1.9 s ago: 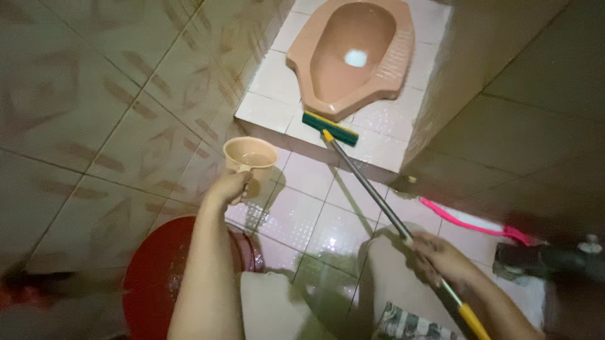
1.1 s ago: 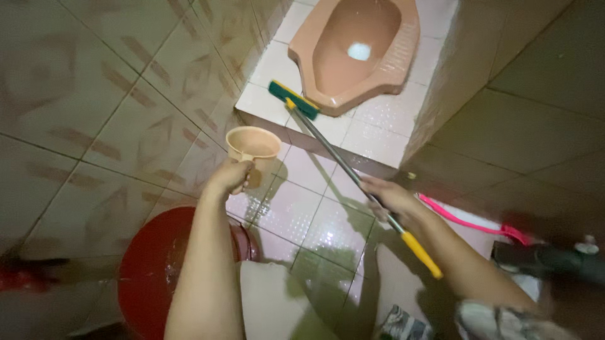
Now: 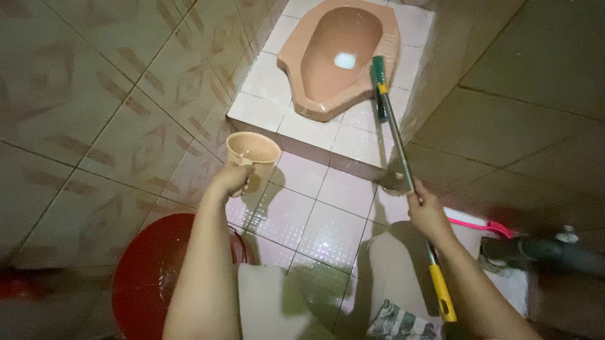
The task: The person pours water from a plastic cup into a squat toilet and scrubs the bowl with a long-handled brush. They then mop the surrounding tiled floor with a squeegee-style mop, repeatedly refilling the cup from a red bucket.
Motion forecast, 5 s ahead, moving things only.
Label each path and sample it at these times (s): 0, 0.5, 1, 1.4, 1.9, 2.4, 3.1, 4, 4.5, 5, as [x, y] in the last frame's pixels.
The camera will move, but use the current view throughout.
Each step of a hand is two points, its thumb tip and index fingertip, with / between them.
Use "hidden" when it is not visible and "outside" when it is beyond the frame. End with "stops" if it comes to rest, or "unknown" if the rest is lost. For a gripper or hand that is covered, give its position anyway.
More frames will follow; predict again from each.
beige plastic cup with handle: [252, 154] [251, 153] [256, 154] [260, 152] [259, 156] [227, 180] [228, 172] [224, 165] [228, 156] [193, 184]
long-handled green and yellow brush: [408, 178] [399, 184] [401, 188] [393, 199] [346, 190] [334, 182] [329, 177] [356, 151] [321, 181] [377, 179]
left hand: [250, 168]/[248, 170] [249, 170]/[247, 175] [254, 169]/[251, 174] [259, 169]/[255, 177] [257, 172]/[255, 181] [221, 203]/[219, 214] [224, 190]/[223, 202] [219, 186]/[218, 200] [225, 177]/[225, 186] [189, 210]/[189, 222]
right hand: [400, 195]/[399, 186] [397, 202]/[397, 183] [403, 201]/[408, 183] [402, 224]/[391, 229] [343, 200]/[337, 212] [324, 190]/[318, 202] [324, 174]/[317, 186] [348, 153]/[341, 163] [314, 182]/[309, 192] [370, 190]/[366, 195]

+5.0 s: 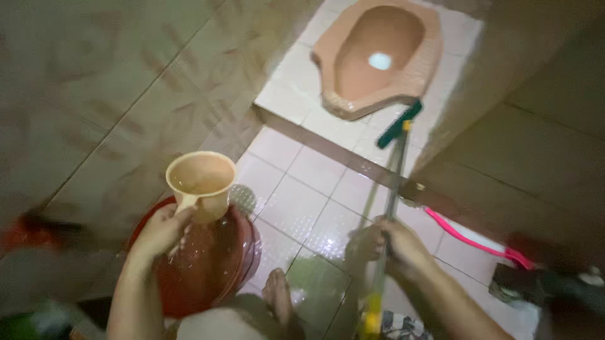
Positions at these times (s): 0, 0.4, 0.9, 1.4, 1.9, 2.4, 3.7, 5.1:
beige plastic cup with handle: [201, 181] [167, 257] [179, 279] [193, 231] [205, 105] [233, 77] outside [277, 13]
long-handled green and yellow brush: [390, 210] [351, 216] [336, 217] [360, 189] [370, 186] [354, 201] [417, 33] [376, 52]
left hand: [193, 208]/[191, 220] [164, 275]/[159, 285] [209, 268]/[211, 279] [188, 250]/[192, 255] [253, 92]/[256, 109] [234, 106]/[235, 120] [257, 16]/[259, 32] [280, 32]/[282, 39]
right hand: [381, 219]/[376, 224] [337, 217]/[338, 224] [322, 217]/[322, 223] [347, 198]/[346, 200] [358, 188]/[354, 195] [357, 202]/[351, 208] [426, 53]/[428, 66] [382, 68]/[387, 57]

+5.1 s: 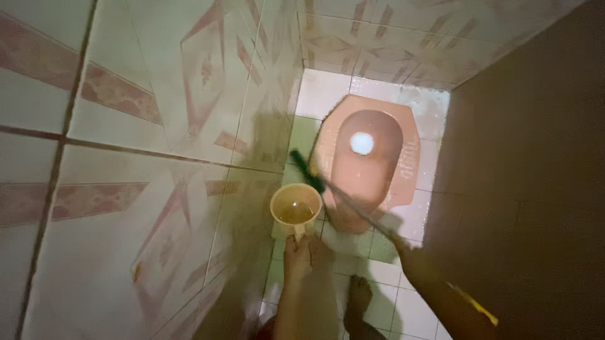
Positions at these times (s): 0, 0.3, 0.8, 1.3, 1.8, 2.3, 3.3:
beige plastic cup with handle: [296, 208] [295, 203] [296, 164] [299, 159] [308, 153] [311, 153] [320, 159]
long-handled green and yellow brush: [386, 232] [382, 215] [380, 246] [371, 252] [395, 200] [394, 219] [389, 224]
left hand: [305, 235]/[306, 234] [305, 229]/[306, 233] [303, 190]/[302, 193] [308, 186]/[304, 184] [316, 182]/[311, 182] [317, 181]/[308, 178] [325, 185]/[317, 183]
right hand: [396, 258]/[396, 237] [399, 256]/[400, 233] [399, 287]/[400, 260] [386, 277]/[391, 256] [403, 230]/[405, 212] [398, 237]/[402, 232] [396, 246]/[400, 228]

